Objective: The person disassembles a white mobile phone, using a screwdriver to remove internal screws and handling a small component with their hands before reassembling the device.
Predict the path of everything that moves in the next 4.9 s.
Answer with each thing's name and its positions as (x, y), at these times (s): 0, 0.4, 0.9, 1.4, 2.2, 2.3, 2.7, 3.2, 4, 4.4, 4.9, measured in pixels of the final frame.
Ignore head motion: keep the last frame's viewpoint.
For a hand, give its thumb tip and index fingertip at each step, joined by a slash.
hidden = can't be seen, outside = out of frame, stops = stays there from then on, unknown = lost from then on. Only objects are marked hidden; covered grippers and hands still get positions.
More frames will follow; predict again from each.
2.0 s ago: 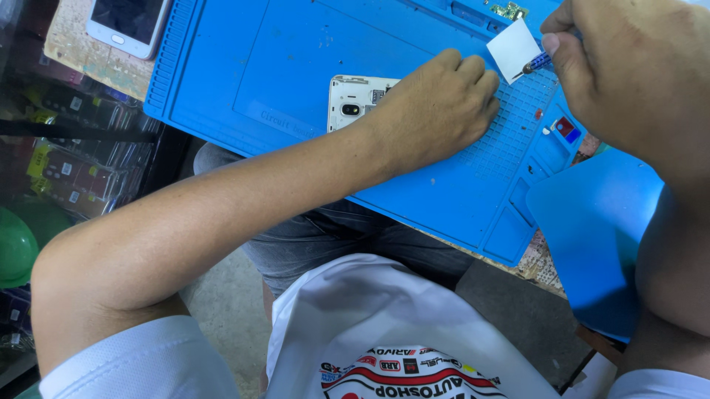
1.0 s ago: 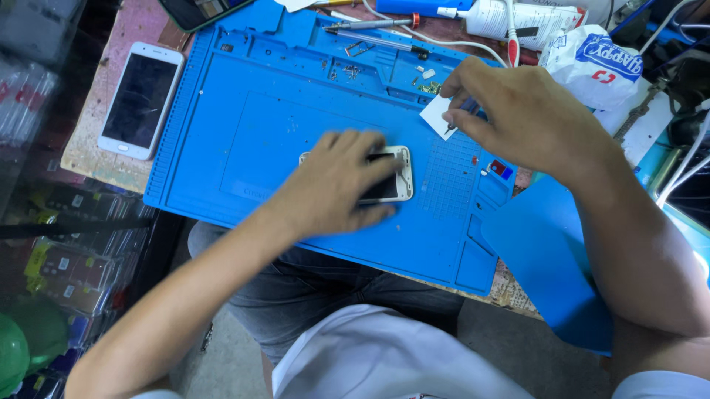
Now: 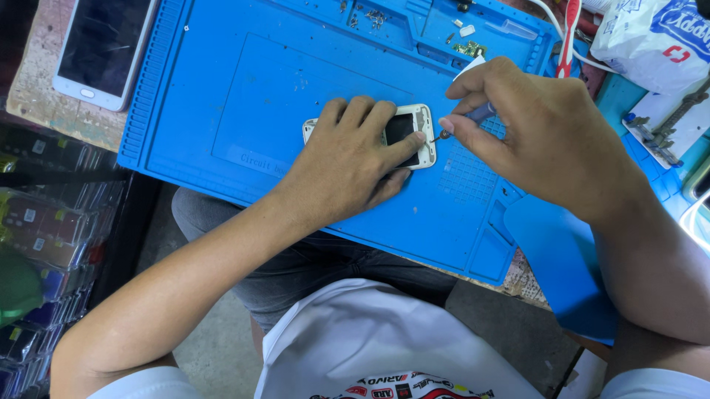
blue precision screwdriver: (475, 116) (466, 122) (480, 123) (458, 145) (467, 137) (461, 131) hidden hidden (466, 131) (455, 138) (455, 126)
left hand: (404, 174)/(421, 137) (403, 173)/(418, 137) (402, 175)/(420, 139) (457, 160)/(450, 141) (460, 152)/(461, 127) (461, 147)/(460, 123) (454, 151)/(453, 131) (443, 149)/(438, 129) (430, 158)/(425, 126) (420, 154)/(428, 131) (419, 138)/(428, 127)
right hand: (449, 127)/(464, 93) (434, 132)/(453, 118) (454, 138)/(469, 115) (465, 136)/(450, 81) (474, 107)/(468, 51) (473, 106)/(468, 43) (457, 127)/(442, 60) (444, 142)/(433, 89) (456, 130)/(452, 79) (448, 124)/(444, 91) (459, 117)/(466, 82)

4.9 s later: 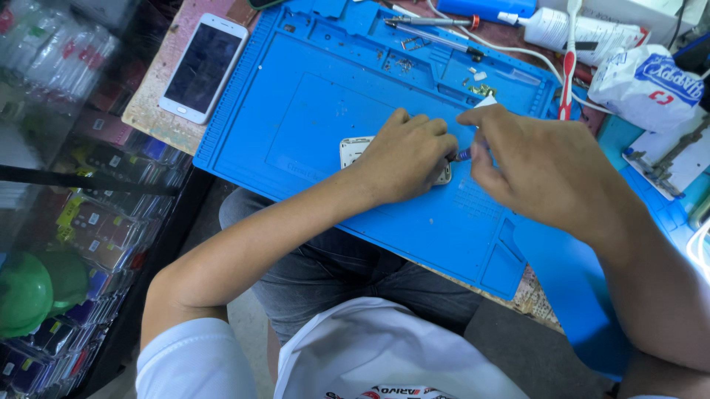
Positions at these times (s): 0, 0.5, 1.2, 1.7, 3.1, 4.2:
blue precision screwdriver: (468, 154) (482, 153) (505, 127) (481, 161) (456, 185) hidden
left hand: (440, 169)/(448, 160) (441, 162)/(445, 153) (432, 114)/(430, 106) (407, 202)/(436, 168) (462, 194)/(450, 176) (442, 183)/(449, 159)
right hand: (471, 146)/(477, 121) (485, 167)/(480, 143) (503, 128)/(512, 105) (469, 160)/(487, 150) (457, 179)/(445, 140) (452, 165)/(450, 93)

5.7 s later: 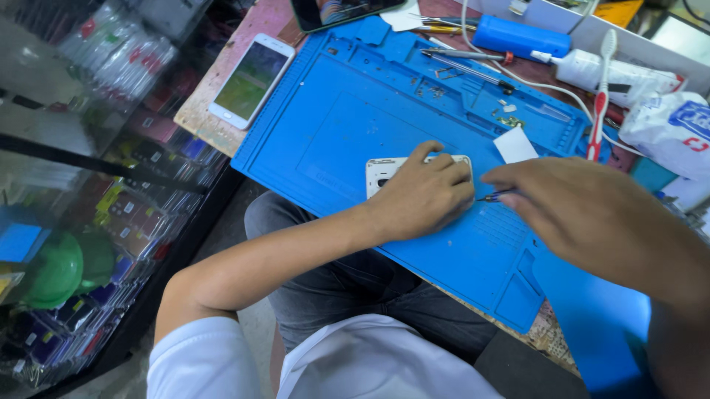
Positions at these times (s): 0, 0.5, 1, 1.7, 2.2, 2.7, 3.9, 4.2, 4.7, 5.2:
white phone with back cover removed: (419, 182) (415, 182) (431, 204) stops
blue precision screwdriver: (503, 195) (519, 169) (508, 145) (513, 165) stops
white smartphone with intact screen: (252, 81) (252, 81) (252, 81) (278, 102) (548, 83) (532, 71) (527, 76) (518, 75) stops
left hand: (463, 204)/(461, 198) (465, 202)/(458, 188) (411, 174)/(401, 142) (272, 133)/(223, 81) (524, 138)/(508, 36) (479, 68)/(515, 76) (482, 80)/(516, 77) (474, 77)/(509, 74) (470, 74)/(504, 72) (467, 72)/(502, 73)
right hand: (501, 201)/(493, 175) (517, 155)/(513, 129) (491, 155)/(490, 112) (485, 178)/(491, 133) (689, 70)/(554, 48) (528, 94)/(604, 20) (525, 91)/(623, 13) (542, 89)/(616, 15) (507, 110)/(565, 49) (491, 131)/(565, 50)

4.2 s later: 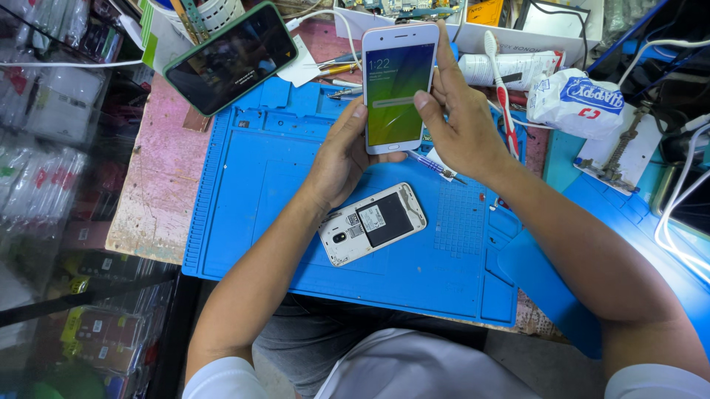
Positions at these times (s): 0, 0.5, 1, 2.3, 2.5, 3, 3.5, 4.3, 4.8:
white smartphone with intact screen: (398, 89) (394, 88) (394, 88) (392, 86) (389, 88) (393, 91) (397, 91) (399, 93) (268, 121)
left hand: (359, 104)/(390, 90) (354, 102)/(385, 90) (350, 101)/(384, 91) (350, 101)/(381, 88) (348, 101)/(378, 86) (352, 103)/(382, 89) (358, 104)/(387, 92) (360, 103)/(387, 89) (233, 138)/(257, 125)
right hand: (419, 97)/(448, 25) (399, 121)/(424, 59) (393, 144)/(423, 60) (406, 129)/(421, 52) (395, 153)/(413, 55) (399, 136)/(416, 65) (417, 95)/(414, 80) (406, 123)/(423, 73) (433, 166)/(446, 145)

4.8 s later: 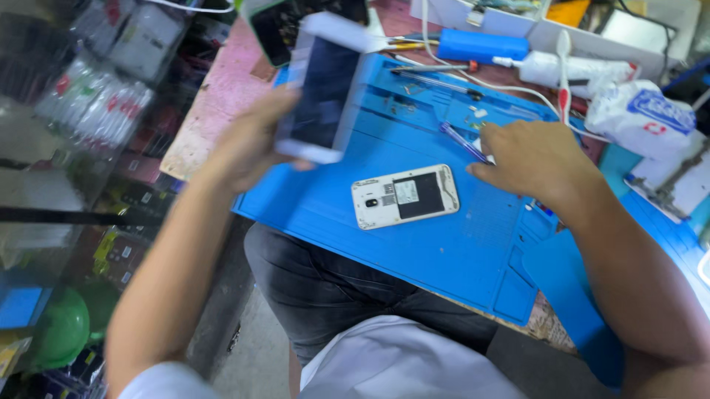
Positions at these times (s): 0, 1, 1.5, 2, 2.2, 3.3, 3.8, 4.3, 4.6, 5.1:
blue precision screwdriver: (466, 144) (456, 139) (414, 145) (388, 149) (380, 151) (363, 133) (402, 89) (410, 79) (419, 79) (495, 87)
white smartphone with intact screen: (324, 89) (218, 141) stops
left hand: (289, 97)/(313, 90) (244, 233)/(227, 213) (303, 337)/(287, 311) (301, 324)/(287, 301) (301, 323)/(287, 300) (299, 326)/(282, 303) (353, 266)/(362, 246) (381, 236)/(383, 226) (360, 232)/(376, 230) (284, 266)/(304, 269)
right hand: (474, 167)/(493, 148) (442, 124)/(459, 106) unknown

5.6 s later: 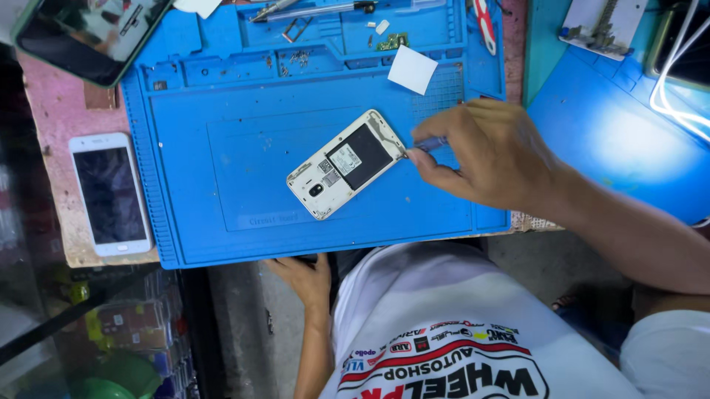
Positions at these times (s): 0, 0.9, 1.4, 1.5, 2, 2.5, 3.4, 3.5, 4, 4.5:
blue precision screwdriver: (434, 143) (477, 123) (473, 164) (471, 170) (445, 219) (488, 168) (441, 149) (441, 150) (441, 147) (438, 145)
left hand: (321, 245)/(267, 242) (333, 279)/(304, 247) (415, 206)/(412, 190) (374, 208)/(371, 196) (254, 173)/(252, 168) unknown
right hand: (410, 157)/(423, 129) (459, 130)/(493, 109) (475, 154)/(495, 143) (470, 163)/(492, 156) (440, 213)/(461, 197) (480, 167)/(513, 162) (431, 156)/(453, 146) (430, 155)/(452, 144) (431, 153)/(454, 145) (429, 150)/(452, 138)

